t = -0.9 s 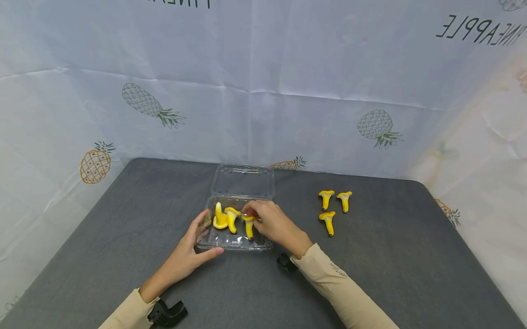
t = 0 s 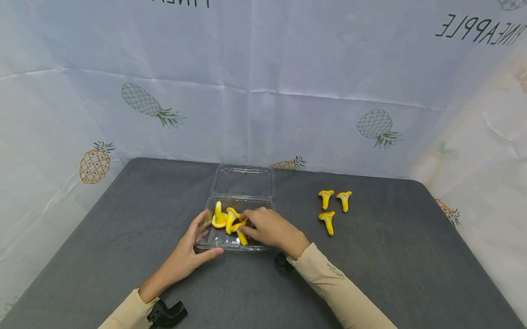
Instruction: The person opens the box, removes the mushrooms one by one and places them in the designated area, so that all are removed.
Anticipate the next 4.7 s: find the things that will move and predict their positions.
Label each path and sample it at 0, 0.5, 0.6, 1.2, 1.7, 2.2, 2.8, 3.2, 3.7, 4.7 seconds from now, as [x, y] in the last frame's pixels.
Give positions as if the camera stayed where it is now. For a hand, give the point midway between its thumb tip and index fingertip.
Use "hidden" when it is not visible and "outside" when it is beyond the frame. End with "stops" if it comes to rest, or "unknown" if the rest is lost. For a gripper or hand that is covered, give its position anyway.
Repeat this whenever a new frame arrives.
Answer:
yellow chanterelle mushroom: [240, 232] [238, 231] [237, 230] [237, 232] [236, 231] [239, 224] [248, 215] [262, 209] [279, 206] [310, 200]
right hand: [237, 228] [233, 232] [232, 231] [232, 234] [232, 234] [234, 226] [244, 218] [259, 211] [277, 208] [308, 200]

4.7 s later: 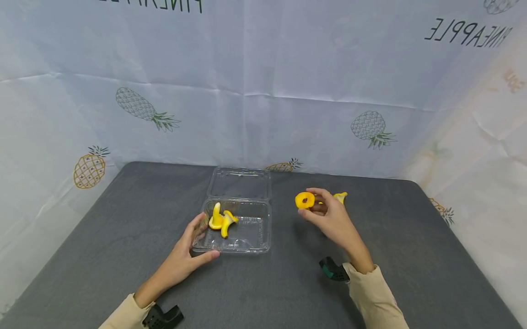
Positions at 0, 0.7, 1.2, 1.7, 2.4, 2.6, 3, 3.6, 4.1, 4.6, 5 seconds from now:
yellow chanterelle mushroom: [306, 201] [326, 202] [332, 206] [341, 209] [345, 215] [346, 217] stops
right hand: [304, 202] [323, 203] [329, 203] [338, 207] [344, 214] [345, 216] stops

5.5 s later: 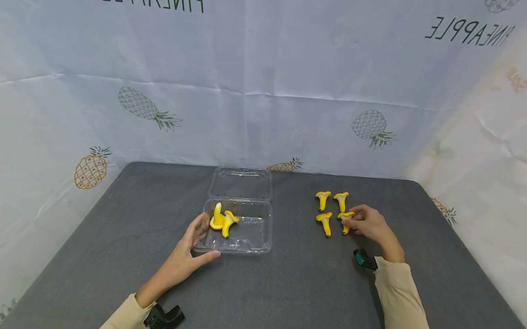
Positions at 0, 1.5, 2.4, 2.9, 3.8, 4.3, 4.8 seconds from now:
right hand: [349, 219] [355, 214] [342, 210] [330, 209] [307, 213] [297, 215] [280, 215]

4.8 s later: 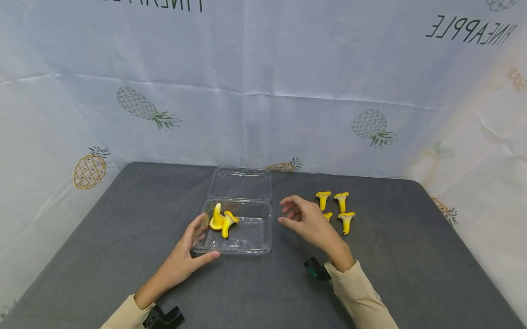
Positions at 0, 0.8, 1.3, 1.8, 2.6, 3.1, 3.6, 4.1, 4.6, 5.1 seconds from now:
yellow chanterelle mushroom: [229, 222] [229, 222] [229, 222] [229, 222] [228, 221] [227, 225] [230, 225] [236, 222] [234, 232] [232, 234]
right hand: [279, 215] [253, 221] [239, 227] [229, 226] [222, 223] [220, 228] [221, 230] [227, 226] [223, 237] [221, 240]

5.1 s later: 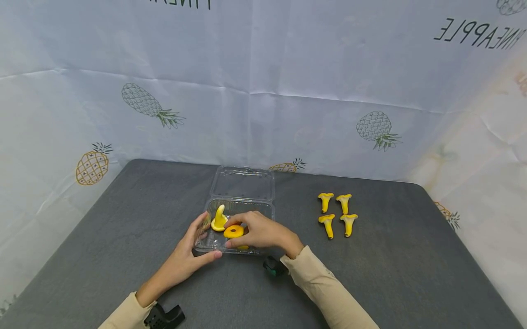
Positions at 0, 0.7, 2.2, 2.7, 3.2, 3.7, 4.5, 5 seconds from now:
yellow chanterelle mushroom: [235, 233] [234, 238] [253, 219] [268, 215] [282, 209] [292, 205] [316, 197] [331, 191]
right hand: [223, 239] [225, 244] [248, 222] [265, 217] [278, 211] [289, 206] [314, 197] [331, 190]

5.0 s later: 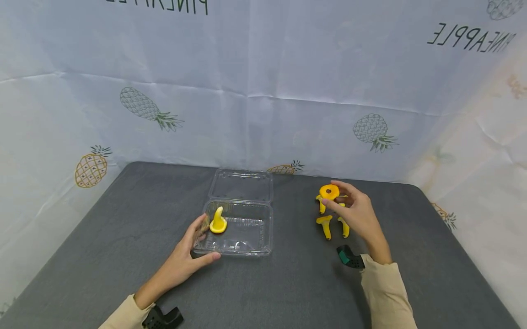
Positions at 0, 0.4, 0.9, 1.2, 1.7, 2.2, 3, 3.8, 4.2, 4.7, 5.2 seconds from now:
yellow chanterelle mushroom: [329, 193] [341, 193] [350, 194] [354, 196] [360, 197] [362, 199] [360, 201] stops
right hand: [329, 192] [340, 190] [350, 190] [354, 192] [361, 193] [363, 194] [359, 198] stops

